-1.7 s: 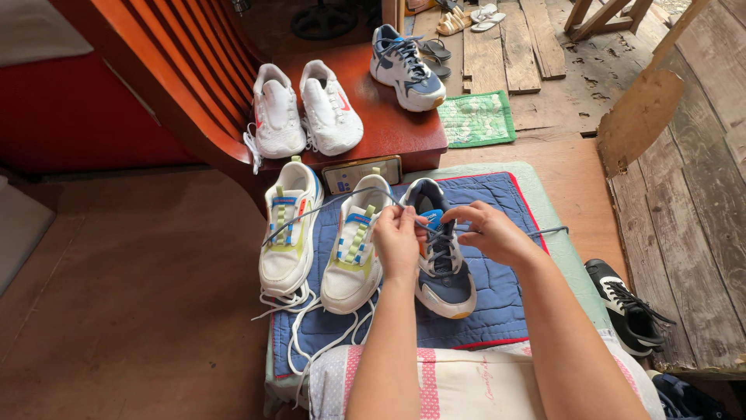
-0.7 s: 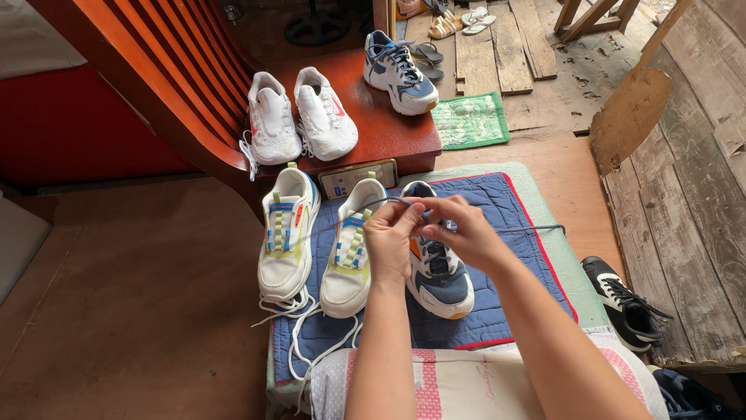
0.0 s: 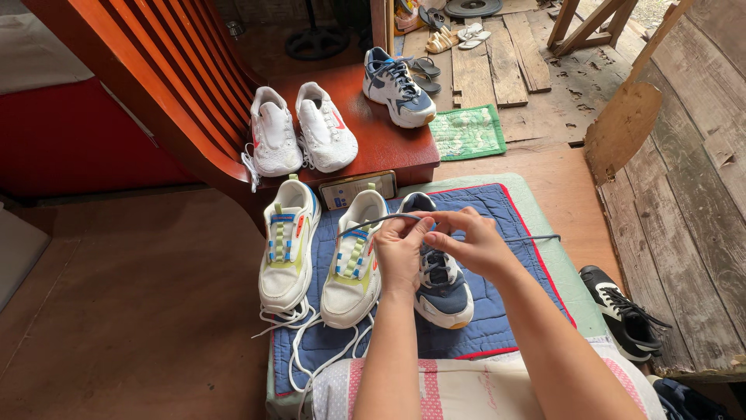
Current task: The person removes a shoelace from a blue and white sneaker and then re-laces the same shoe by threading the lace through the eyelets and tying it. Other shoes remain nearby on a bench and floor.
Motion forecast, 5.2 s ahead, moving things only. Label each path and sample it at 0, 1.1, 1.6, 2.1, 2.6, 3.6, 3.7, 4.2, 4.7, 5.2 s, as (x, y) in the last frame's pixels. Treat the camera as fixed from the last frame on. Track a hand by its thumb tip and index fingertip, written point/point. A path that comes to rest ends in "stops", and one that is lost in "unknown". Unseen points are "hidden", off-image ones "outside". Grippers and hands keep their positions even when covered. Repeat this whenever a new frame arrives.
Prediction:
blue and white sneaker: (438, 271) (434, 267) (436, 272) (432, 268) (437, 267) (433, 270) (434, 271) (430, 270) (431, 271) (423, 269)
dark blue shoelace: (429, 233) (433, 235) (436, 244) (428, 241) (431, 244) (425, 256) (424, 256) (424, 248) stops
left hand: (430, 219)/(428, 216) (423, 213)/(426, 216) (432, 219)/(434, 218) (421, 216)/(421, 217) (420, 230)/(406, 227) (412, 241)/(408, 245) (406, 239)/(403, 242) (279, 242)/(275, 241) (413, 241)/(408, 242) (335, 228)/(336, 228)
right hand: (427, 243)/(427, 219) (439, 230)/(440, 223) (437, 234)/(435, 214) (425, 226)/(428, 219) (430, 237)/(431, 232) (428, 245)/(427, 242) (428, 246)/(429, 242) (431, 247)/(430, 243) (427, 238)/(430, 236) (426, 243)/(430, 243)

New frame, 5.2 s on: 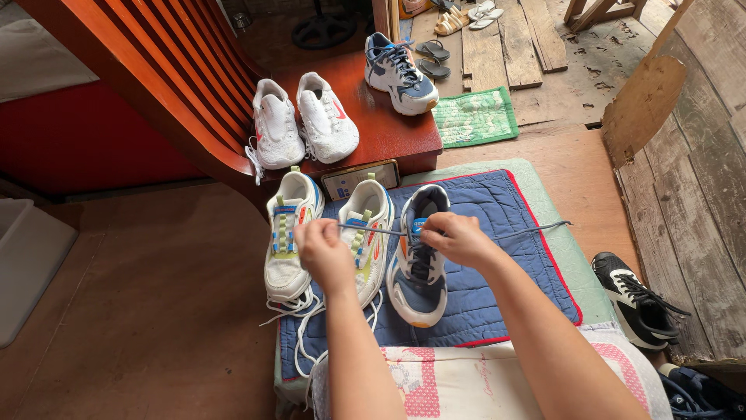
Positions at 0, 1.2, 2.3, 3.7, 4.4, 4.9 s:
dark blue shoelace: (415, 239) (426, 245) (427, 249) (425, 245) (418, 247) (427, 245)
left hand: (330, 224)/(332, 224) (397, 238)/(394, 239) (408, 232)/(409, 227) (347, 233)/(343, 224) (403, 230)/(393, 214) (408, 242)/(406, 234)
right hand: (422, 236)/(426, 235) (449, 239)/(434, 235) (434, 235)/(431, 229) (450, 224)/(451, 221) (447, 216)/(441, 212) (484, 197)/(479, 184)

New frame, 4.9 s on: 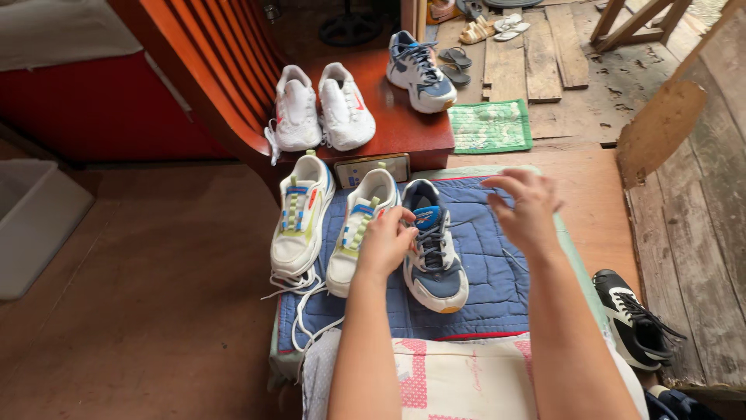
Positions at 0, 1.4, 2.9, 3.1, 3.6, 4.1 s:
left hand: (413, 232)/(411, 224) (416, 200)/(417, 202) (377, 196)/(362, 191) (437, 209)/(432, 194) (430, 212)/(428, 214) (437, 216)/(436, 217)
right hand: (492, 195)/(488, 182) (477, 204)/(459, 190) (481, 209)/(481, 207) (445, 213)/(447, 206) (438, 216)/(445, 211) (447, 223)/(444, 218)

